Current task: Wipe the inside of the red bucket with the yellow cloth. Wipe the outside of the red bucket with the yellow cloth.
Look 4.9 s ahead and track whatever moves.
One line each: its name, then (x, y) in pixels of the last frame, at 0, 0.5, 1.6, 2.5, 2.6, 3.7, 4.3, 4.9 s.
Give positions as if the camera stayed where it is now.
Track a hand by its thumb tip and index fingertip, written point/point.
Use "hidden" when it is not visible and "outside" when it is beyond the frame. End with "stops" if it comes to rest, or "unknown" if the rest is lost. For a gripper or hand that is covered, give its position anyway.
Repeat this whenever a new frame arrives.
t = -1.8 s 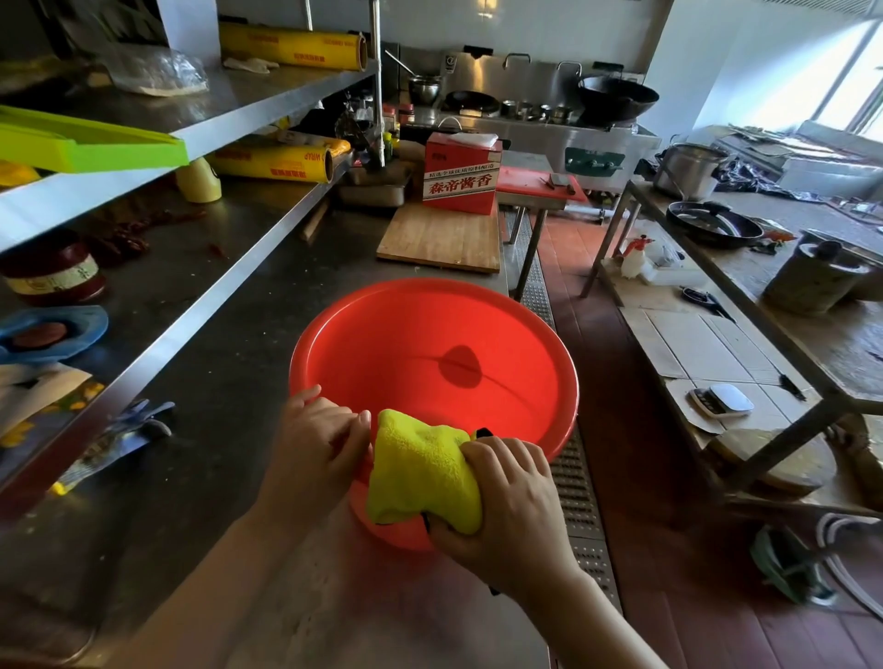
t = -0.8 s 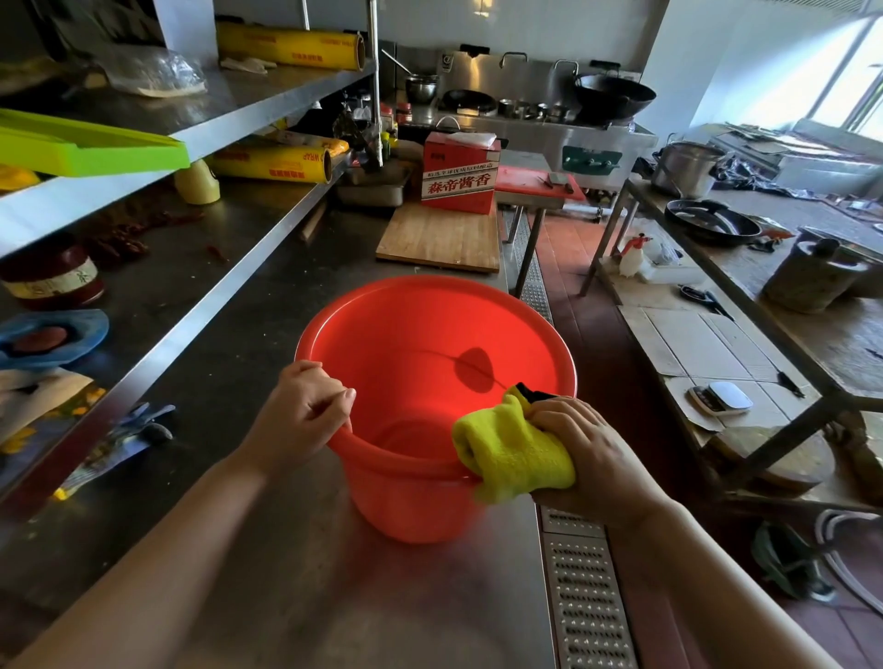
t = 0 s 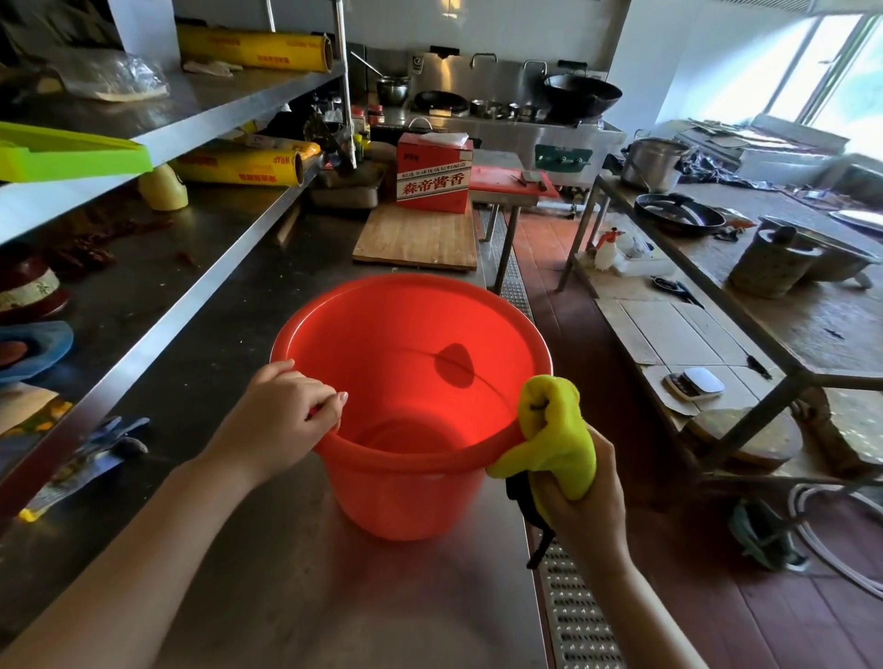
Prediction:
red plastic bucket: (411, 396) (412, 399) (416, 402) (443, 467) (441, 467) (440, 477) stops
yellow cloth with black backing: (548, 444) (551, 471) (546, 494) (518, 402) (506, 397) (522, 407) (449, 387) (421, 380)
left hand: (347, 387)/(335, 426) (450, 422)/(453, 416) (522, 430)/(536, 365) (379, 402)/(369, 360) (371, 407)/(361, 363) (389, 338)/(379, 303) (364, 339)/(371, 309) (376, 338)/(372, 310)
right hand: (537, 476)/(567, 423) (543, 492)/(557, 471) (543, 503)/(552, 490) (527, 392)/(544, 385) (514, 384)/(531, 357) (530, 384)/(540, 377) (454, 365)/(467, 361) (389, 367)/(412, 352)

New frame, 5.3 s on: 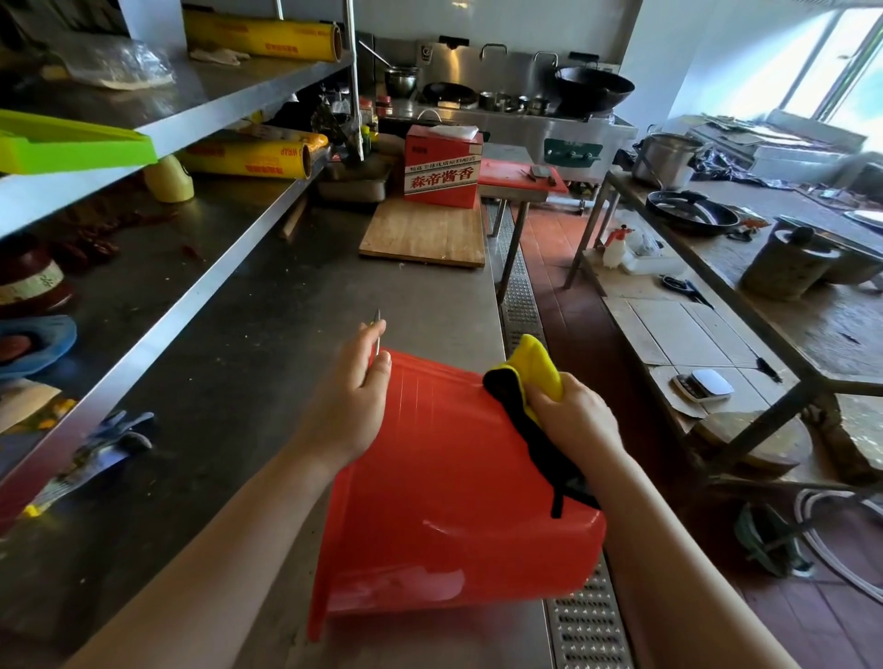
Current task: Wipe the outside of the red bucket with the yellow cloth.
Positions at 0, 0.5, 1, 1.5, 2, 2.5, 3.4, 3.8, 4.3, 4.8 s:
red plastic bucket: (450, 488) (448, 498) (441, 465) (447, 465) (447, 468) (445, 471) (443, 488) (447, 493) (448, 494) (449, 504)
yellow cloth with black backing: (534, 401) (566, 419) (537, 405) (428, 379) (421, 379) (543, 404) (507, 406) (414, 389) (476, 393) (556, 420)
left hand: (385, 350)/(384, 314) (376, 365)/(382, 324) (367, 392)/(363, 338) (362, 398)/(350, 345) (363, 403)/(363, 349) (368, 415)/(372, 361) (389, 331)/(373, 306) (377, 345)/(368, 312) (382, 344)/(369, 312) (373, 366)/(365, 323)
right hand: (528, 385)/(543, 396) (559, 399)/(575, 407) (534, 386)/(554, 396) (418, 353)/(431, 354) (411, 372)/(430, 357) (539, 385)/(551, 403) (508, 390)/(521, 397) (377, 365)/(390, 372) (473, 379)/(487, 390) (555, 397)/(569, 413)

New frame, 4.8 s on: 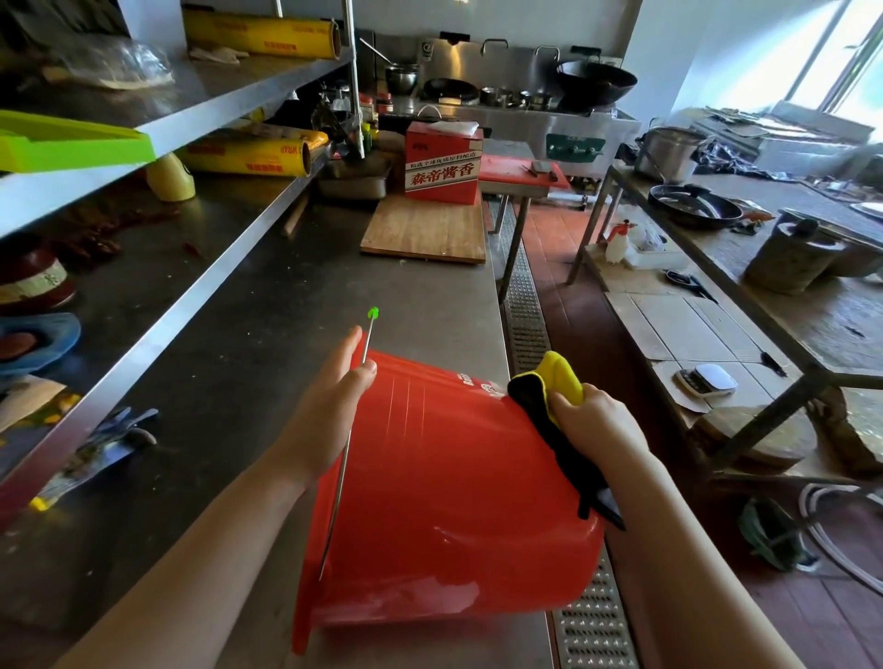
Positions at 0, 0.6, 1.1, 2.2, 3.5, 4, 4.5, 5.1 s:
red plastic bucket: (446, 495) (444, 498) (443, 496) (451, 448) (457, 454) (454, 459) (454, 473) (452, 477)
yellow cloth with black backing: (553, 412) (445, 383) (425, 379) (581, 412) (428, 380) (501, 386) (526, 418) (534, 407)
left hand: (369, 359)/(363, 317) (363, 370)/(357, 322) (367, 365)/(357, 323) (377, 426)/(355, 354) (379, 418)/(361, 352) (386, 417)/(364, 355) (405, 335)/(389, 274) (395, 348)/(388, 302)
right hand: (552, 390)/(567, 406) (439, 356)/(466, 368) (418, 354)/(440, 372) (581, 389)/(590, 396) (381, 341)/(394, 333) (488, 348)/(509, 367) (515, 387)/(537, 400) (527, 371)/(546, 383)

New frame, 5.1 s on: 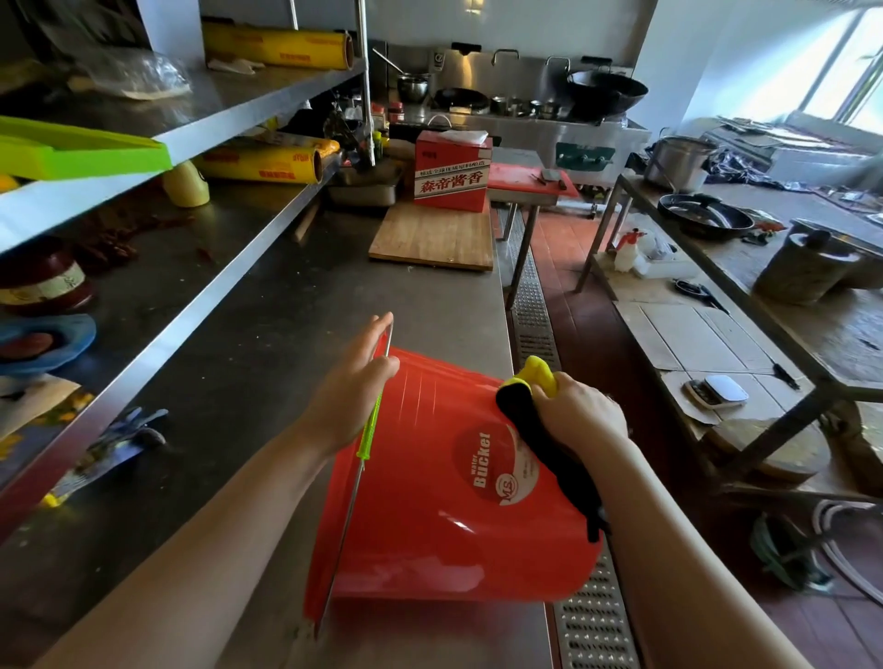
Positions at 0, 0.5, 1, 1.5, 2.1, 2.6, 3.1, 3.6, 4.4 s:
red plastic bucket: (454, 483) (452, 484) (452, 487) (452, 498) (453, 495) (453, 495) (454, 495) (451, 450) (423, 447)
yellow cloth with black backing: (538, 415) (433, 394) (490, 396) (556, 423) (428, 393) (498, 398) (579, 431) (580, 432) (555, 438)
left hand: (400, 354)/(394, 308) (388, 362)/(388, 311) (392, 368)/(392, 315) (389, 387)/(386, 327) (377, 400)/(372, 334) (388, 396)/(382, 333) (390, 398)/(365, 338) (385, 451)/(362, 371) (371, 356)/(350, 305)
right hand: (531, 378)/(550, 391) (385, 369)/(400, 352) (478, 365)/(503, 379) (536, 383)/(560, 400) (382, 350)/(393, 353) (486, 367)/(506, 383) (559, 392)/(578, 412) (577, 395)/(592, 408) (550, 405)/(575, 415)

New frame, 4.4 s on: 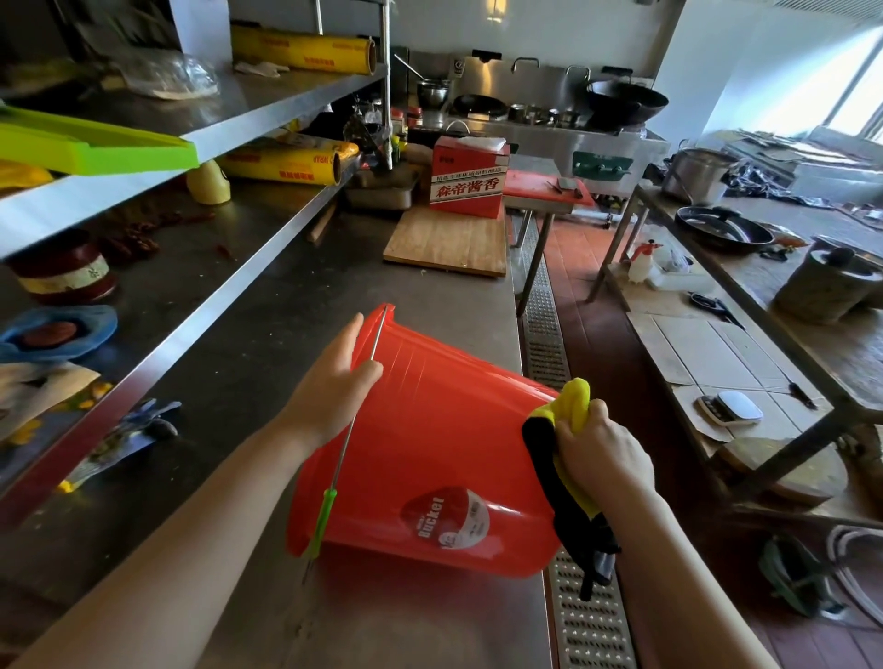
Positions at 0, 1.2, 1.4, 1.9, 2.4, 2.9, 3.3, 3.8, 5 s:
red plastic bucket: (432, 451) (425, 463) (428, 466) (425, 466) (426, 463) (432, 476) (439, 483) (438, 495) (459, 468)
yellow cloth with black backing: (564, 448) (498, 401) (559, 425) (500, 400) (421, 377) (470, 403) (547, 431) (590, 468) (461, 402)
left hand: (384, 358)/(364, 306) (357, 405)/(348, 342) (353, 416)/(348, 350) (350, 423)/(347, 355) (353, 431)/(341, 361) (378, 363)/(359, 308) (384, 357)/(376, 318) (383, 389)/(373, 330) (389, 400)/(383, 350)
right hand: (561, 414)/(586, 426) (487, 368)/(508, 383) (550, 392)/(563, 409) (495, 361)/(513, 380) (383, 331)/(412, 346) (445, 369)/(471, 383) (531, 402)/(549, 419) (581, 424)/(577, 445) (425, 369)/(443, 356)

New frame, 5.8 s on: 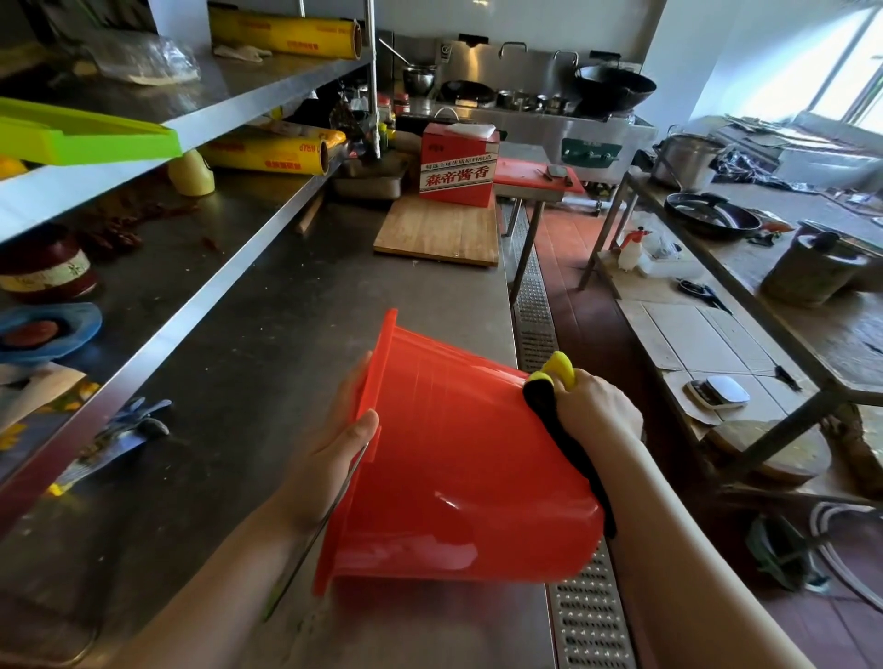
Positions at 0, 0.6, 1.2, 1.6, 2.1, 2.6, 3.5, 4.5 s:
red plastic bucket: (459, 462) (462, 460) (467, 460) (467, 467) (462, 475) (458, 478) (464, 501) (454, 458)
yellow cloth with black backing: (556, 404) (448, 382) (547, 402) (556, 409) (575, 417) (444, 386) (593, 446) (590, 457)
left hand: (380, 407)/(375, 356) (384, 418)/(379, 366) (393, 422)/(380, 349) (428, 305)/(410, 285) (393, 323)/(390, 303) (382, 335)/(377, 311) (376, 368)/(369, 336) (404, 332)/(386, 300)
right hand: (551, 369)/(566, 387) (396, 337)/(417, 342) (539, 371)/(554, 384) (549, 383)/(560, 388) (570, 386)/(579, 403) (389, 338)/(406, 349) (579, 399)/(594, 426) (596, 420)/(604, 428)

